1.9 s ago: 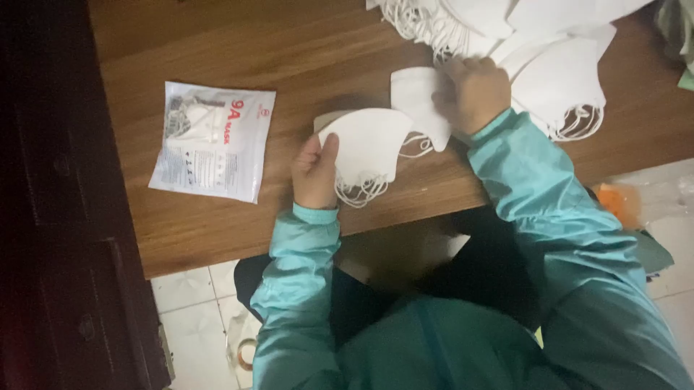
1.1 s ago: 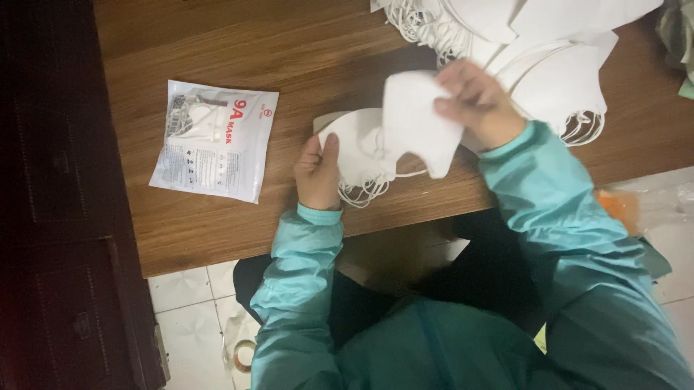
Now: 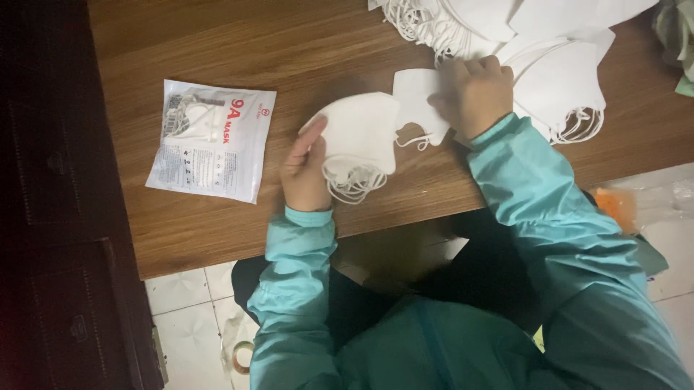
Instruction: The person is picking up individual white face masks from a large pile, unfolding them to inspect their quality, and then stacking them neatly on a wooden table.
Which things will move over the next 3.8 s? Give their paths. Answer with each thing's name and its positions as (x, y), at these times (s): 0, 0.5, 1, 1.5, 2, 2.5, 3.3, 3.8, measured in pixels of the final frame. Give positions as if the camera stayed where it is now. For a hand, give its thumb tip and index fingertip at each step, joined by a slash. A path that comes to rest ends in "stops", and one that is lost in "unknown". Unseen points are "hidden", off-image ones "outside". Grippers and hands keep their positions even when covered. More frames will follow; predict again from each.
stack of white face masks: (359, 134) (357, 139) (330, 138) (264, 129) (376, 153) (373, 155) (385, 166) (381, 166)
white face mask: (421, 101) (428, 105) (329, 134) hidden hidden hidden hidden hidden
small pile of white masks: (328, 122) (328, 122) (328, 122) (351, 149) (428, 90) (426, 91) stops
white face mask: hidden hidden hidden hidden (431, 82) (430, 94) (389, 163) (385, 161)
left hand: (323, 140)/(322, 124) (332, 138)/(332, 124) (297, 137)/(295, 130) (222, 137)/(229, 121) (349, 138)/(348, 133) (346, 143)/(352, 136) (354, 142)/(369, 141) (356, 141)/(368, 141)
right hand: (433, 97)/(450, 70) (447, 81)/(454, 77) (395, 101)/(397, 103) (352, 146)/(364, 113) (445, 85)/(446, 52) (453, 77)/(457, 70) (390, 144)/(387, 128) (385, 146)/(379, 125)

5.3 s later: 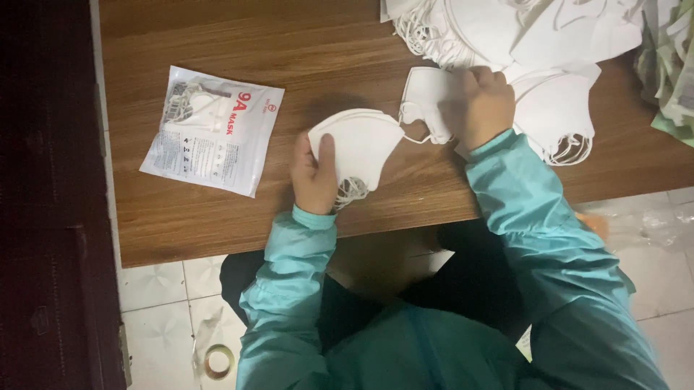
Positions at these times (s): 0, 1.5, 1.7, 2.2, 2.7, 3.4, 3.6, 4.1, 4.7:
stack of white face masks: (358, 145) (375, 157) (374, 155) (377, 166) (348, 142) (329, 134) (340, 136) (376, 151) (287, 125)
white face mask: hidden (436, 98) (448, 87) (384, 158) hidden hidden hidden hidden hidden
white face mask: (490, 148) (490, 148) (490, 148) (490, 148) (490, 148) (457, 150) (441, 143) (369, 159) hidden
left hand: (325, 137)/(326, 129) (342, 141)/(348, 136) (342, 140)/(347, 134) (348, 141)/(354, 134) (312, 139)/(318, 130) (280, 123)/(287, 115) (296, 127)/(305, 122) (340, 138)/(354, 129) (247, 131)/(236, 130)
right hand: (453, 99)/(453, 68) (443, 96)/(457, 68) (467, 78)/(476, 77) (393, 141)/(400, 136) (524, 138)/(522, 119) (458, 154)/(456, 125) (485, 132)/(502, 94) (414, 146)/(421, 131) (399, 136)/(404, 119)

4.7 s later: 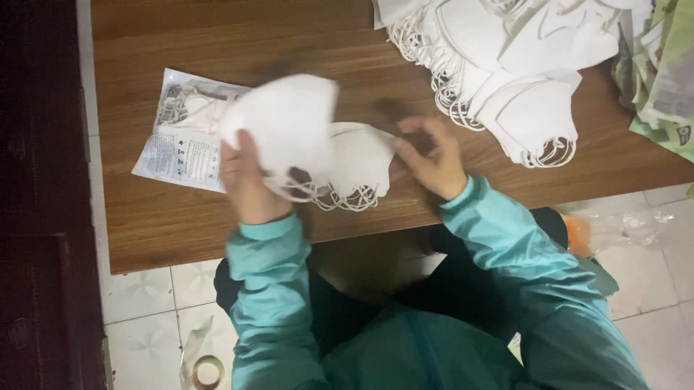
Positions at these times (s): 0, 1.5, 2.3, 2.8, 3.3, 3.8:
stack of white face masks: (284, 128) (367, 160) (370, 165) (370, 161) (381, 178) (385, 168)
white face mask: hidden (464, 104) (372, 164) hidden hidden hidden
white face mask: hidden hidden (435, 118) (463, 105) (399, 173) hidden
left hand: (245, 134)/(232, 133) (346, 148)/(347, 137) (336, 144)/(341, 147) (342, 148)/(345, 143) (363, 154)/(370, 154) (359, 156)/(362, 157)
right hand: (396, 139)/(400, 122) (463, 106)/(474, 97) (429, 136)/(449, 92) (457, 106)/(482, 93) (394, 169)/(397, 152) (422, 127)/(441, 111)

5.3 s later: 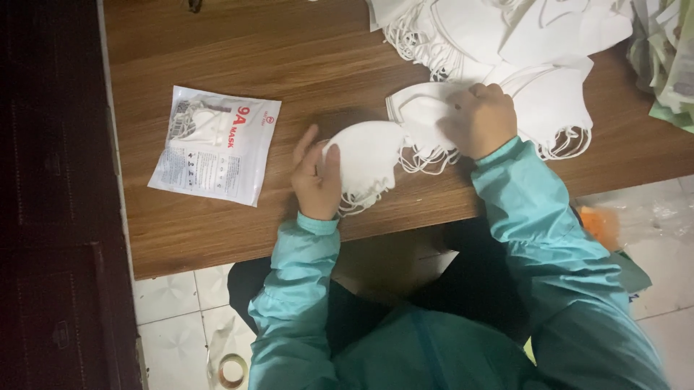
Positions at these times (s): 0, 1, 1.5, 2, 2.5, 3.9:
stack of white face masks: (364, 158) (381, 173) (358, 153) (364, 159) (357, 164) (364, 153)
white face mask: (432, 117) (386, 167) hidden hidden hidden hidden
white face mask: hidden hidden (423, 112) (422, 112) (406, 136) hidden
left hand: (332, 147)/(333, 143) (353, 152)/(364, 146) (318, 148)/(307, 125) (345, 159)/(347, 144) (341, 151)/(344, 141) (337, 146)/(335, 135)
right hand: (447, 120)/(452, 101) (400, 144)/(401, 143) (431, 118)/(448, 81) (439, 118)/(448, 98) (427, 117)/(434, 107) (481, 81)/(485, 81)

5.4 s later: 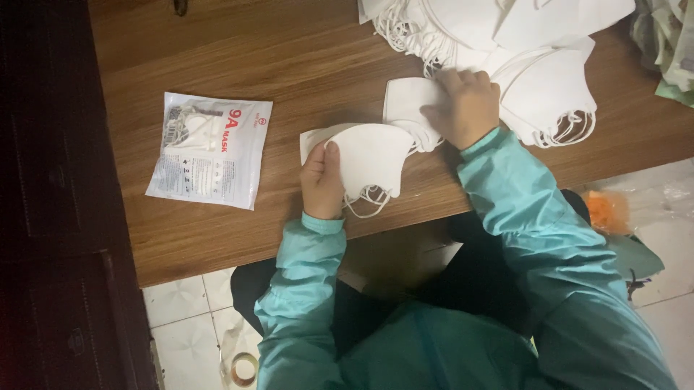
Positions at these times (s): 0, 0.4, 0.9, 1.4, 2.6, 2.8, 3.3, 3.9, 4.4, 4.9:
stack of white face masks: (370, 158) (365, 155) (367, 151) (384, 152) (381, 158) (380, 157) (282, 141) (297, 141) (350, 149) (345, 151)
small pile of white masks: (413, 106) (429, 88) (452, 99) (392, 142) hidden hidden hidden hidden hidden hidden
small pile of white masks: (314, 141) (314, 141) (314, 141) (314, 141) (314, 141) (314, 141) (314, 141) (371, 147) (421, 109) (412, 130)
white face mask: hidden hidden hidden hidden hidden hidden hidden hidden (419, 103) (413, 147)
left hand: (330, 145)/(344, 138) (329, 143)/(343, 139) (326, 142)/(339, 137) (337, 145)/(348, 137) (337, 146)/(347, 135) (338, 145)/(353, 134) (262, 154)/(253, 128) (273, 155)/(265, 137) (327, 153)/(330, 140) (328, 151)/(329, 140)
right hand: (427, 110)/(439, 76) (452, 76)/(460, 65) (480, 88)/(465, 77) (398, 126)/(403, 114) (394, 136)/(404, 131) (390, 133)/(400, 129) (388, 116)/(389, 107) (375, 140)/(384, 109) (425, 106)/(434, 66) (424, 123)/(423, 117)

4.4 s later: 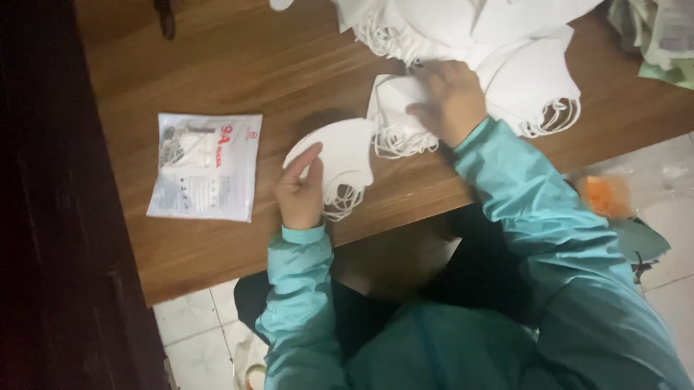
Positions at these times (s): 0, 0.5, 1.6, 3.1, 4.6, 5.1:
stack of white face masks: (338, 155) (333, 157) (341, 169) (347, 164) (345, 156) (361, 170)
small pile of white masks: (399, 110) (379, 133) stops
white face mask: (403, 104) (398, 148) (344, 167) hidden hidden hidden
white face mask: hidden hidden hidden (423, 109) (346, 154) hidden
white face mask: hidden hidden hidden hidden (419, 95) (368, 165)
left hand: (316, 161)/(318, 147) (316, 158)/(317, 148) (321, 155)/(320, 154) (318, 159)/(327, 148) (312, 155)/(322, 147) (329, 156)/(341, 144)
right hand: (410, 107)/(413, 68) (407, 124)/(405, 118) (393, 140)/(395, 110) (427, 107)/(442, 93) (426, 90)/(446, 79) (370, 167)/(372, 145)

